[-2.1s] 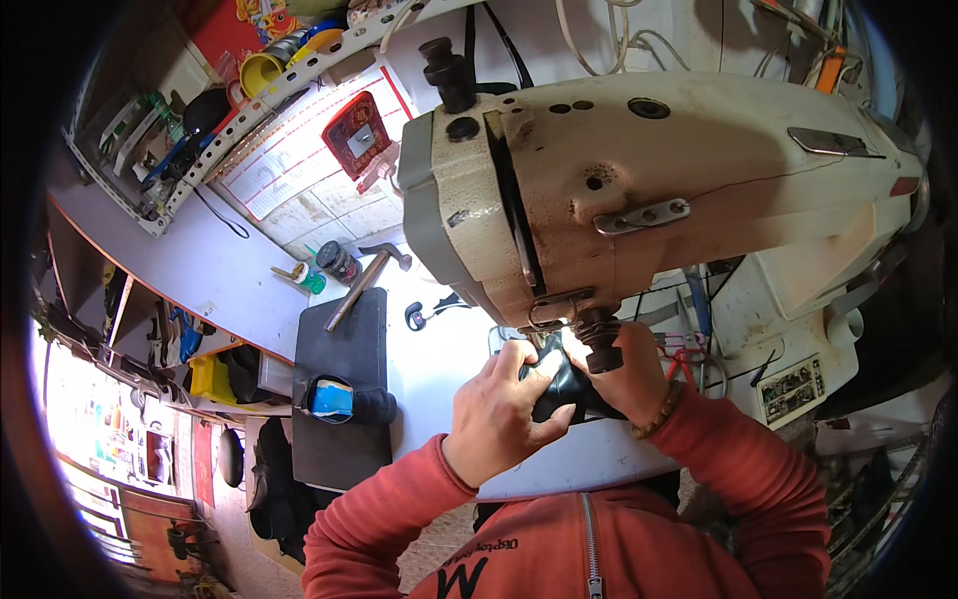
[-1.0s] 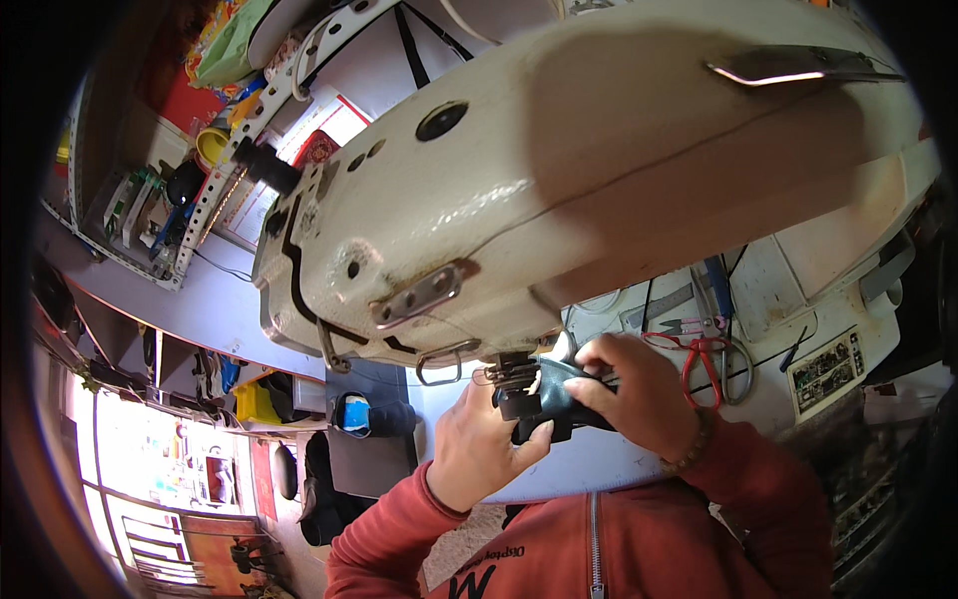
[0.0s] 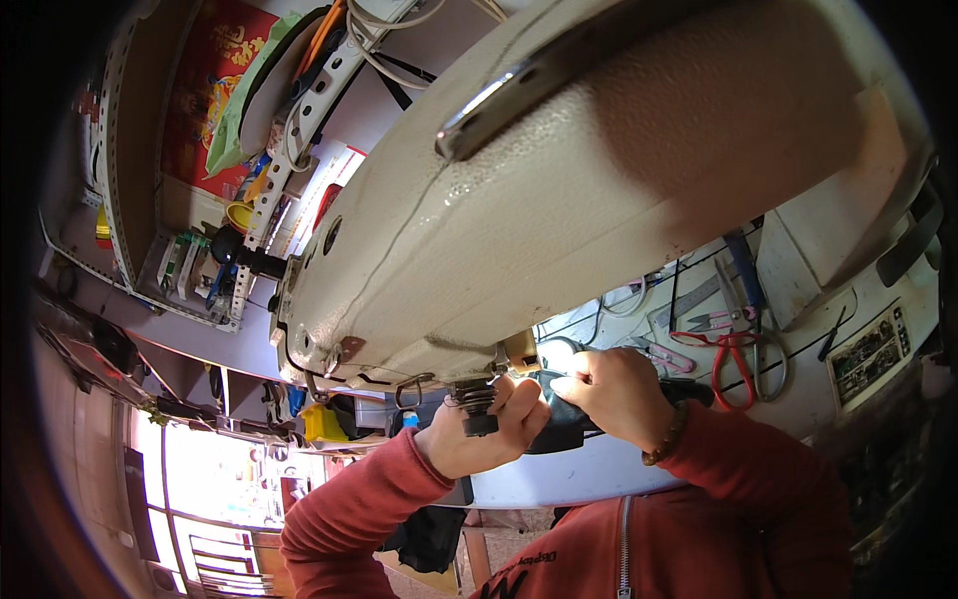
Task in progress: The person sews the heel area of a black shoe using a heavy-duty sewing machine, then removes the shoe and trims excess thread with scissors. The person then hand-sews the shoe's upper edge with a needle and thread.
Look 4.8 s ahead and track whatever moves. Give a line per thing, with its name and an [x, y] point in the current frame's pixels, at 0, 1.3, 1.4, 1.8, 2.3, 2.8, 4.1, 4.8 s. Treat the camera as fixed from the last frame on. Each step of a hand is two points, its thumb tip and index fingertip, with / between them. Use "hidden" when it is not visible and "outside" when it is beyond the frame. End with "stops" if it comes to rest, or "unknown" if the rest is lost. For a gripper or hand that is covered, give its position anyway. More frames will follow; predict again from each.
left hand: [503, 407]/[508, 408] [514, 409]/[527, 394] [522, 409]/[526, 391] [561, 433]/[528, 412] [564, 449]/[547, 398] [538, 450]/[544, 388] [519, 436]/[532, 387] [536, 386]/[537, 352]
right hand: [560, 382]/[592, 388] [561, 378]/[586, 378] [559, 374]/[585, 376] [569, 370]/[594, 376] [571, 363]/[598, 369] [577, 405]/[585, 384] [576, 404]/[572, 398] [565, 404]/[572, 396]

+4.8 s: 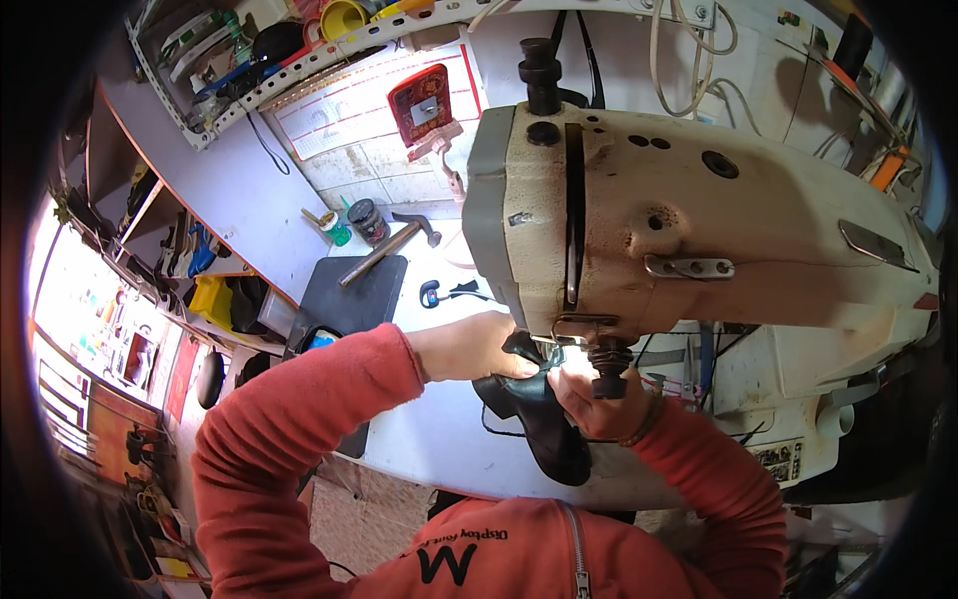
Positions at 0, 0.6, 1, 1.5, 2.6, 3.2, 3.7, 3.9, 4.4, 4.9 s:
left hand: [530, 369]/[533, 337] [531, 368]/[521, 336] [538, 365]/[537, 338] [536, 366]/[529, 341] [541, 408]/[555, 371] [535, 383]/[554, 370] [536, 384]/[545, 375] stops
right hand: [552, 397]/[564, 391] [561, 393]/[558, 379] [570, 384]/[560, 373] [579, 385]/[562, 375] [566, 389]/[565, 367] [574, 395]/[571, 361] [572, 366]/[577, 363] [575, 367]/[578, 370] [588, 383]/[581, 371] [574, 391]/[570, 361]

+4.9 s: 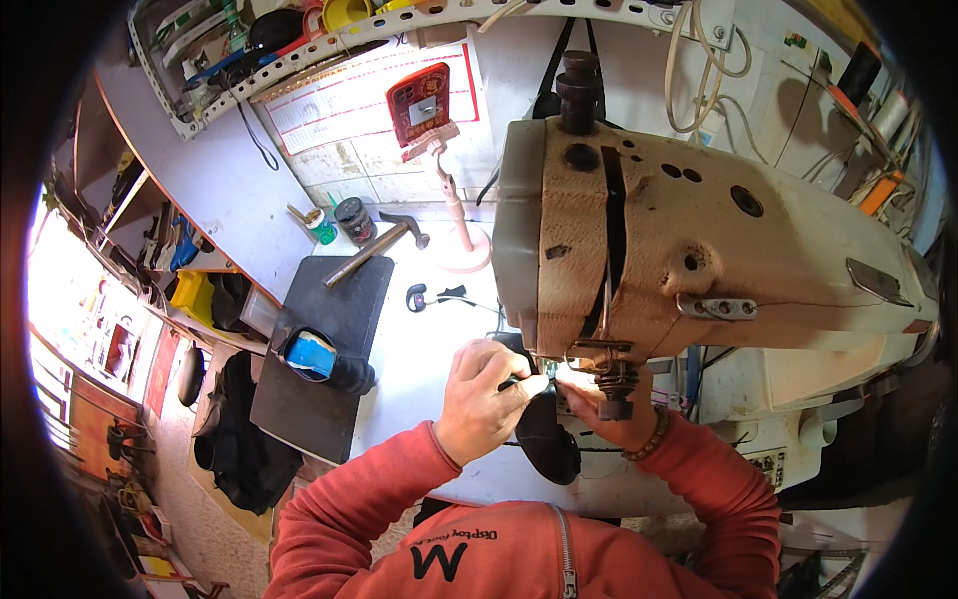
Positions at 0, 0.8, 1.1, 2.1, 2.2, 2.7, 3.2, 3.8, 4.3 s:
right hand: [566, 402]/[563, 373] [567, 395]/[560, 379] [564, 380]/[561, 369] [573, 361]/[568, 329] stops

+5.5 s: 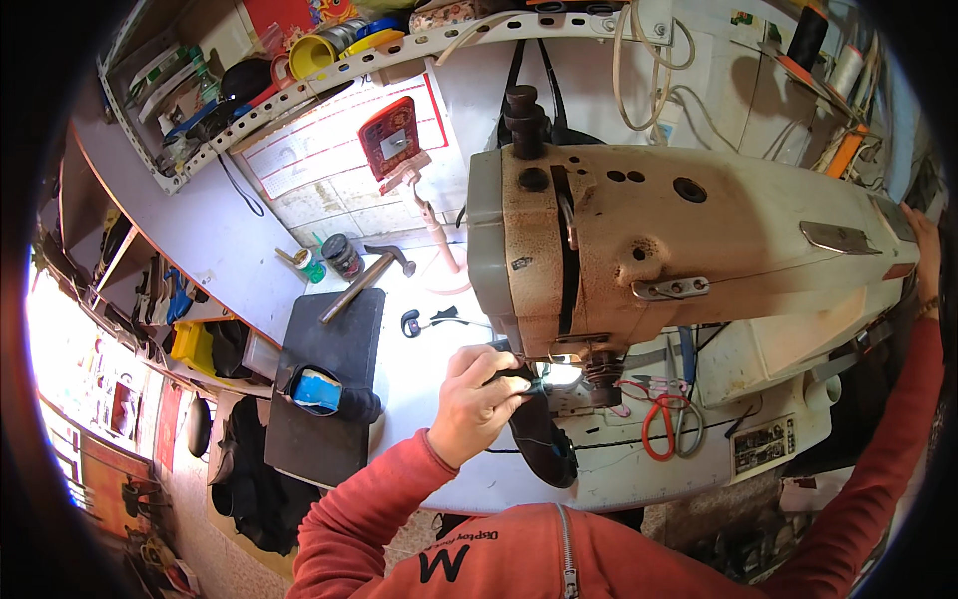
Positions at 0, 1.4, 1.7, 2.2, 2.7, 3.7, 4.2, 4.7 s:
left hand: [518, 398]/[522, 386] [519, 400]/[523, 387] [520, 399]/[525, 388] [521, 399]/[525, 389] [523, 392]/[528, 384] [521, 391]/[522, 386] [503, 349]/[510, 334] [526, 383]/[525, 371]
right hand: [909, 228]/[904, 198] [916, 227]/[911, 213] [908, 210]/[904, 198] [914, 294]/[913, 284] [912, 310]/[919, 301] [904, 314]/[912, 303] [597, 448]/[606, 411] [552, 397]/[563, 390]

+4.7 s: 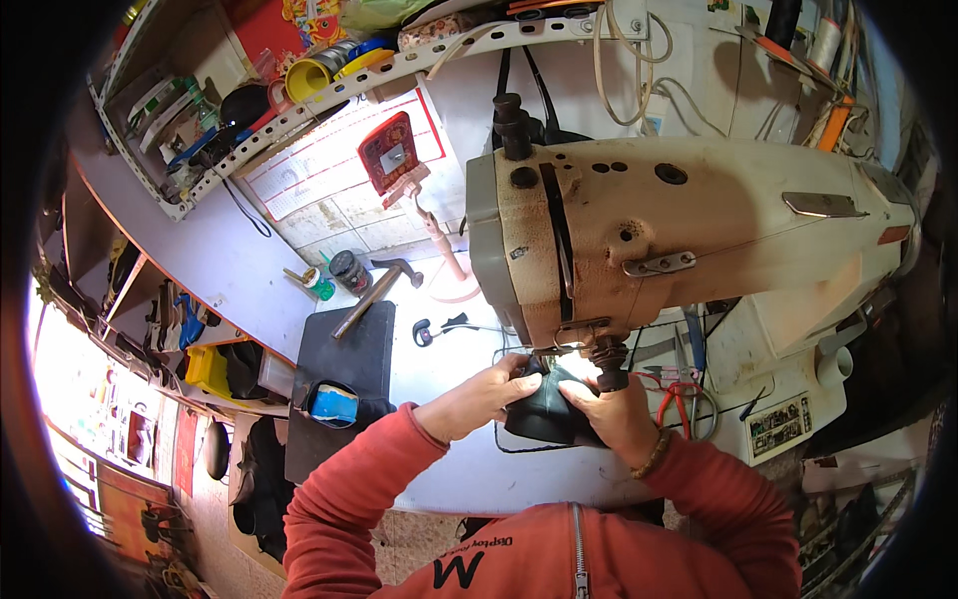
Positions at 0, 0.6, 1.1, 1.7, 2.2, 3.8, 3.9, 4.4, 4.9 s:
black shoe: [554, 410] [567, 405] [565, 412] [561, 411] [560, 406] [566, 403] [566, 402] [561, 405] [581, 401]
left hand: [538, 380]/[536, 369] [531, 394]/[536, 380] [535, 395]/[529, 390] [547, 391]/[532, 381] [539, 381]/[528, 381] [532, 367]/[541, 366] [536, 368]/[546, 365] [530, 370]/[536, 346] [530, 357]/[533, 351]
right hand: [565, 392]/[575, 384] [570, 364]/[584, 358] [562, 364]/[581, 359] [561, 368]/[575, 362] [553, 368]/[574, 367] [569, 364]/[577, 350] [572, 365]/[579, 352] [574, 368]/[589, 363] [666, 417]/[667, 410]

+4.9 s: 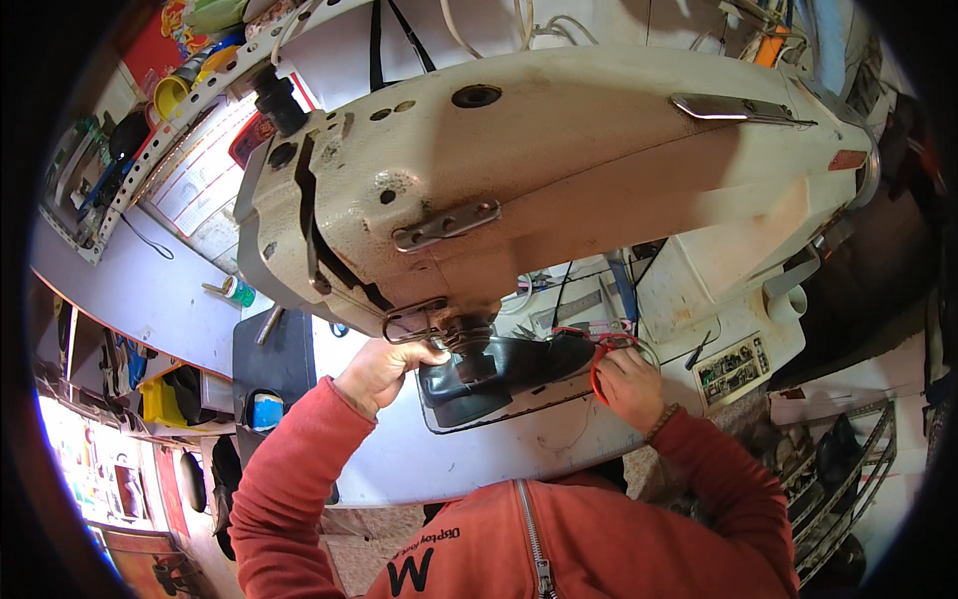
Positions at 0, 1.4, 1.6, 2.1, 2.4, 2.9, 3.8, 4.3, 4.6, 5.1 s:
black shoe: [497, 374] [502, 374] [502, 372] [504, 375] [489, 375] [487, 378] [478, 377] [474, 381] stops
small thread snips: hidden [585, 305] [585, 292] [597, 295] [520, 324] [519, 337] [523, 336] [510, 335] [510, 333] hidden
left hand: [433, 336]/[437, 329] [445, 354]/[448, 345] [442, 357]/[449, 343] [447, 353]/[453, 344] [449, 352]/[455, 346] [446, 348]/[455, 345] [442, 350]/[454, 344] [438, 337]/[455, 327] [439, 348]/[454, 327] [437, 349]/[450, 331]
right hand: [601, 376]/[601, 368] [603, 315]/[601, 312] [598, 304]/[599, 297] [599, 296]/[596, 280] [515, 341]/[520, 329] [505, 347]/[519, 338] [503, 346]/[523, 331] [495, 347]/[505, 332] [491, 350]/[505, 341] [485, 349]/[505, 345]

